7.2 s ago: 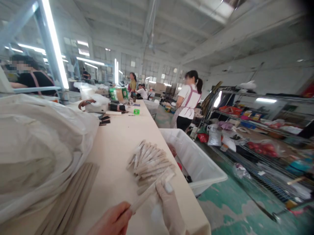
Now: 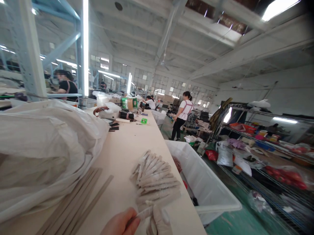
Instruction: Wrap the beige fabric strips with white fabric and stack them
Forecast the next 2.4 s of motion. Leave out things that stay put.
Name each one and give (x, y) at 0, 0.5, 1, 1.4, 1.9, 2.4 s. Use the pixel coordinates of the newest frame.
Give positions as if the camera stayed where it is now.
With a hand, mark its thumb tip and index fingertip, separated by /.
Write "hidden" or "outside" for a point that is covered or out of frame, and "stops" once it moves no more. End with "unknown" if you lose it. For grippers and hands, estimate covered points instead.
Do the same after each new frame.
beige fabric strip: (149, 211) (160, 207) (168, 186) (160, 187) stops
white fabric pieces: (153, 227) (163, 234) (174, 223) (163, 217) (156, 212) (153, 210)
right hand: (158, 199)/(152, 200) (171, 198)/(167, 209) (182, 198)/(180, 192) (173, 194)/(169, 188) (167, 196)/(162, 192) (159, 194)/(152, 192)

